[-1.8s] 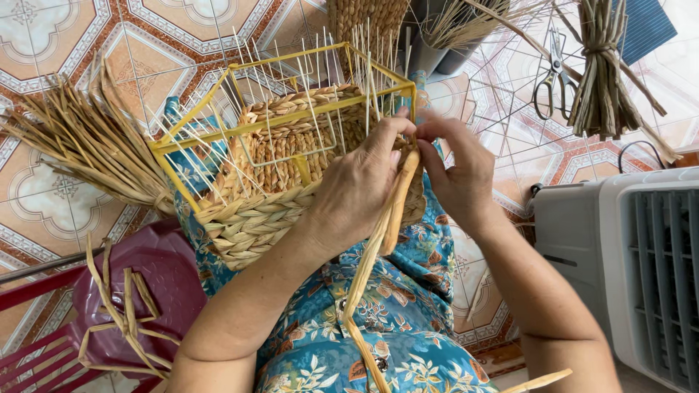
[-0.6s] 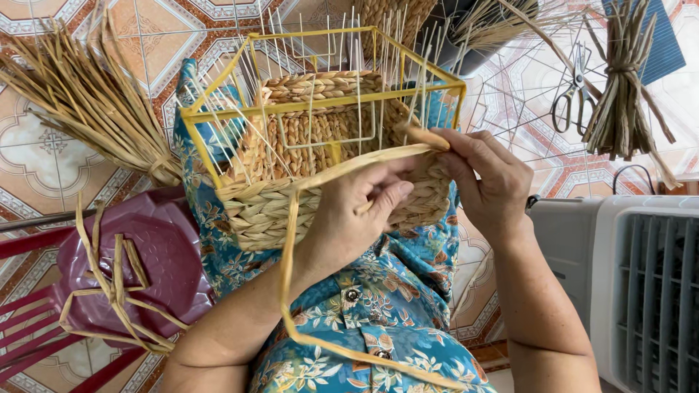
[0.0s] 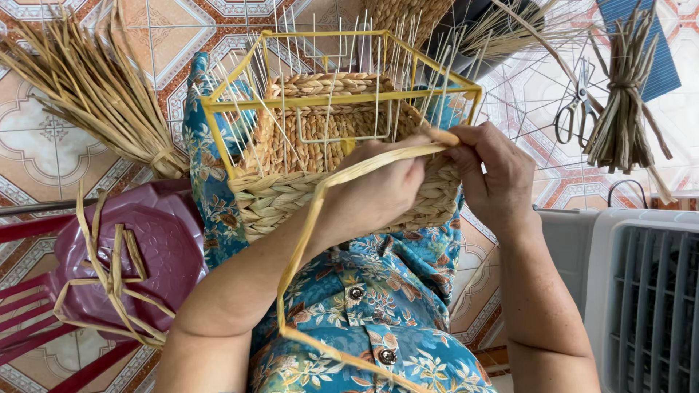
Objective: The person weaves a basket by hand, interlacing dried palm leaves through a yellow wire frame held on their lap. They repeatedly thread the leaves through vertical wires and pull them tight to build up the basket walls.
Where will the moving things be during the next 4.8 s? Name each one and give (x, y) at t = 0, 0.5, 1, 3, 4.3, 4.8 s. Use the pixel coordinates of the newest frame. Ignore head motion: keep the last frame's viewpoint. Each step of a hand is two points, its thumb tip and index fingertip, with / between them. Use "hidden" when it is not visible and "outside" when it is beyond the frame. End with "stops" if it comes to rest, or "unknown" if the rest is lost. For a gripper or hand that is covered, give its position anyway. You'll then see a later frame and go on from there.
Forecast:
woven basket on yellow wire frame: (336, 136) (338, 138) (336, 137) (361, 134) (343, 137) (340, 147)
long dried palm leaf strand: (300, 246) (301, 255) (222, 265) (357, 203) (357, 203) hidden
dried palm leaf strand: hidden hidden hidden (101, 257) (198, 189) (230, 215)
left hand: (418, 173)/(413, 155) (429, 181)/(435, 154) (400, 202)/(392, 165) (89, 248)/(83, 243) (186, 207)/(177, 166) (393, 201)/(402, 177)
right hand: (457, 141)/(454, 135) (441, 147)/(441, 138) (442, 140)/(451, 137) (460, 151)/(465, 146) (476, 170)/(469, 158) (468, 179)/(471, 157)

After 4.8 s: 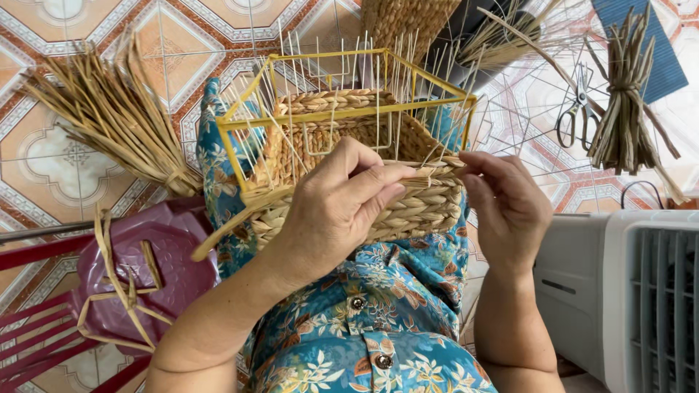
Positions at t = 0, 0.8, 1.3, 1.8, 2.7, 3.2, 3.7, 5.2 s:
dried palm leaf strand: (249, 213) (235, 249) (260, 247) (234, 249) (307, 202) (312, 209) (234, 256) (300, 175)
left hand: (398, 197)/(406, 174) (417, 191)/(412, 173) (417, 200)/(401, 160) (374, 197)/(382, 170) (397, 182)/(395, 184) (387, 204)/(393, 192) (359, 201)/(357, 179) (369, 214)/(352, 196)
right hand: (467, 177)/(469, 156) (435, 206)/(449, 200) (433, 158)/(442, 155) (427, 181)/(431, 159) (417, 171)/(421, 167) (406, 164)/(403, 158) (395, 175)/(403, 170) (386, 174)/(390, 166)

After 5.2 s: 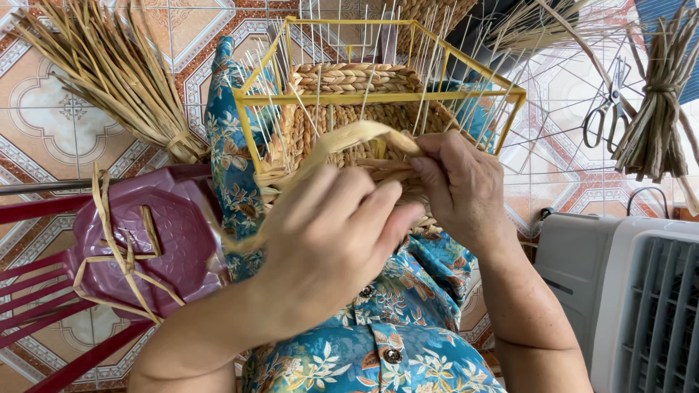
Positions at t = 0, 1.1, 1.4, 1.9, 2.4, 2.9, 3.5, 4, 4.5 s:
woven basket on yellow wire frame: (369, 131) (373, 128) (373, 131) (377, 130) (380, 132) (389, 128) (376, 130) (381, 130) (396, 128)
dried palm leaf strand: (328, 147) (370, 166) (285, 188) (232, 183) (293, 173) (298, 109) (504, 182) (542, 169) (310, 181)
left hand: (404, 198)/(387, 176) (368, 186)/(364, 162) (388, 199)/(400, 172) (335, 232)/(309, 214) (379, 201)/(371, 192) (378, 159)/(379, 149) (356, 174)/(346, 174) (349, 175)/(333, 171) (246, 173)/(247, 162)
right hand: (417, 155)/(424, 147) (412, 148)/(417, 151) (435, 158)/(433, 145) (401, 156)/(405, 147) (400, 156)/(408, 147) (405, 189)/(394, 156) (425, 169)/(440, 143) (532, 182)/(561, 152) (521, 165)/(543, 148)

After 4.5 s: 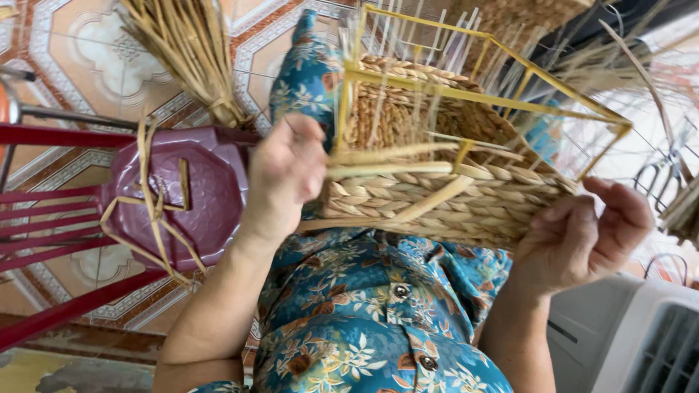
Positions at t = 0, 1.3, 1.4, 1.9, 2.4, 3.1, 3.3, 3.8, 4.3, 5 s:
woven basket on yellow wire frame: (459, 136) (466, 127) (466, 127) (466, 127) (466, 133) (457, 134) (458, 132) (460, 134) (466, 135) (472, 132)
dried palm leaf strand: (382, 169) (312, 171) (312, 171) (312, 171) (274, 187) (272, 195) (271, 192) (292, 190) hidden hidden
dried palm leaf strand: hidden (49, 154) (119, 160) (246, 215) (312, 194) (310, 197) (313, 203) (316, 209) (279, 140) (292, 137)
left hand: (328, 147)/(329, 136) (74, 170)/(87, 165) (119, 182)/(131, 191) (367, 260)/(378, 205) (459, 192)/(463, 172) (464, 158)/(453, 154) (466, 163)/(458, 157) (435, 210)/(476, 154) (439, 185)/(424, 164) (401, 158)/(399, 138)
right hand: (595, 202)/(625, 190) (552, 217)/(557, 190) (495, 217)/(502, 179) (421, 236)/(429, 226) (490, 167)/(503, 157) (486, 165)/(494, 160) (490, 166)/(497, 162) (494, 169)/(499, 162) (457, 162)/(463, 147) (462, 169)/(461, 157)

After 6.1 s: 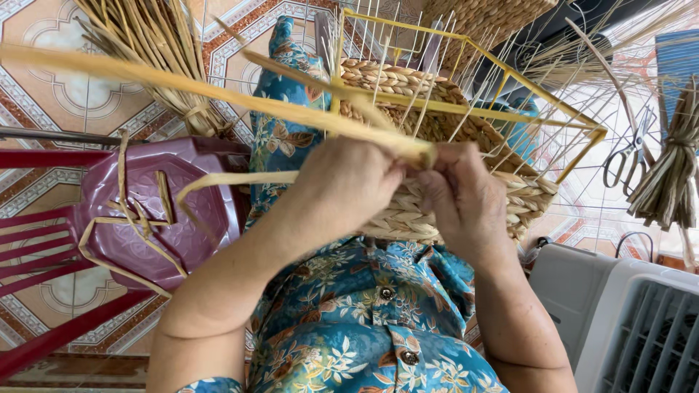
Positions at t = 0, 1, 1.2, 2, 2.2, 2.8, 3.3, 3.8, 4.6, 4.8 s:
woven basket on yellow wire frame: (450, 133) (447, 134) (442, 133) (446, 137) (445, 134) stops
dried palm leaf strand: (246, 178) (362, 168) (286, 169) (253, 129) (255, 179) (222, 221) (252, 155) (354, 92) (220, 181) (278, 158)
left hand: (404, 165)/(397, 163) (349, 187)/(347, 151) (361, 207)/(382, 159) (401, 157)/(405, 137) (394, 202)/(393, 185) (336, 193)/(341, 168) (360, 222)/(333, 190) (341, 161)/(370, 147) (324, 202)/(345, 162) (299, 206)/(298, 196)
right hand: (427, 168)/(432, 159) (410, 161)/(420, 160) (427, 161)/(439, 157) (415, 163)/(418, 146) (401, 167)/(396, 151) (413, 159)/(425, 142) (376, 158)/(384, 149) (385, 150)/(381, 141) (402, 143)/(403, 130) (358, 190)/(353, 155)

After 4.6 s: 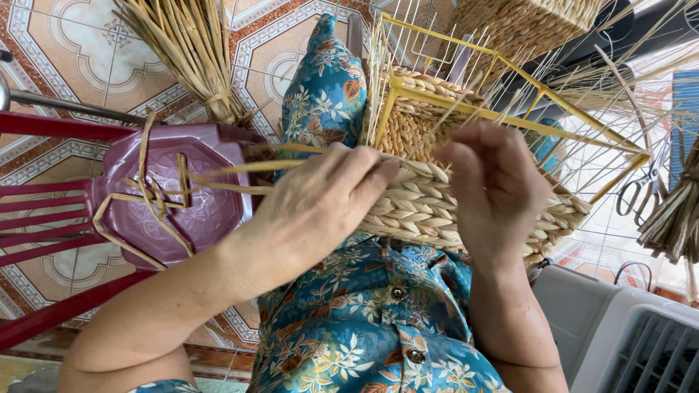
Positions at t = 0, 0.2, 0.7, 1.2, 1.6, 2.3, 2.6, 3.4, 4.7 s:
woven basket on yellow wire frame: (481, 147) (484, 146) (480, 144) (478, 154) (476, 151) (470, 144) (468, 145) (474, 149) (428, 134)
dried palm leaf strand: (257, 167) (313, 151) (369, 167) (323, 234) (333, 218) (323, 216) (323, 216) (366, 169) (455, 241)
left hand: (359, 198)/(388, 161) (333, 199)/(332, 190) (374, 193)/(360, 162) (362, 134)/(381, 116) (353, 121)/(368, 123) (300, 103)/(300, 104) (192, 75)/(236, 85) (358, 161)/(354, 154) (308, 144)/(295, 118)
right hand: (442, 149)/(445, 137) (394, 190)/(395, 156) (392, 151)/(402, 136) (382, 153)/(387, 150) (394, 163)/(388, 144) (554, 205)/(547, 200) (547, 200)/(541, 196) (386, 162)/(392, 148) (553, 182)/(556, 170)

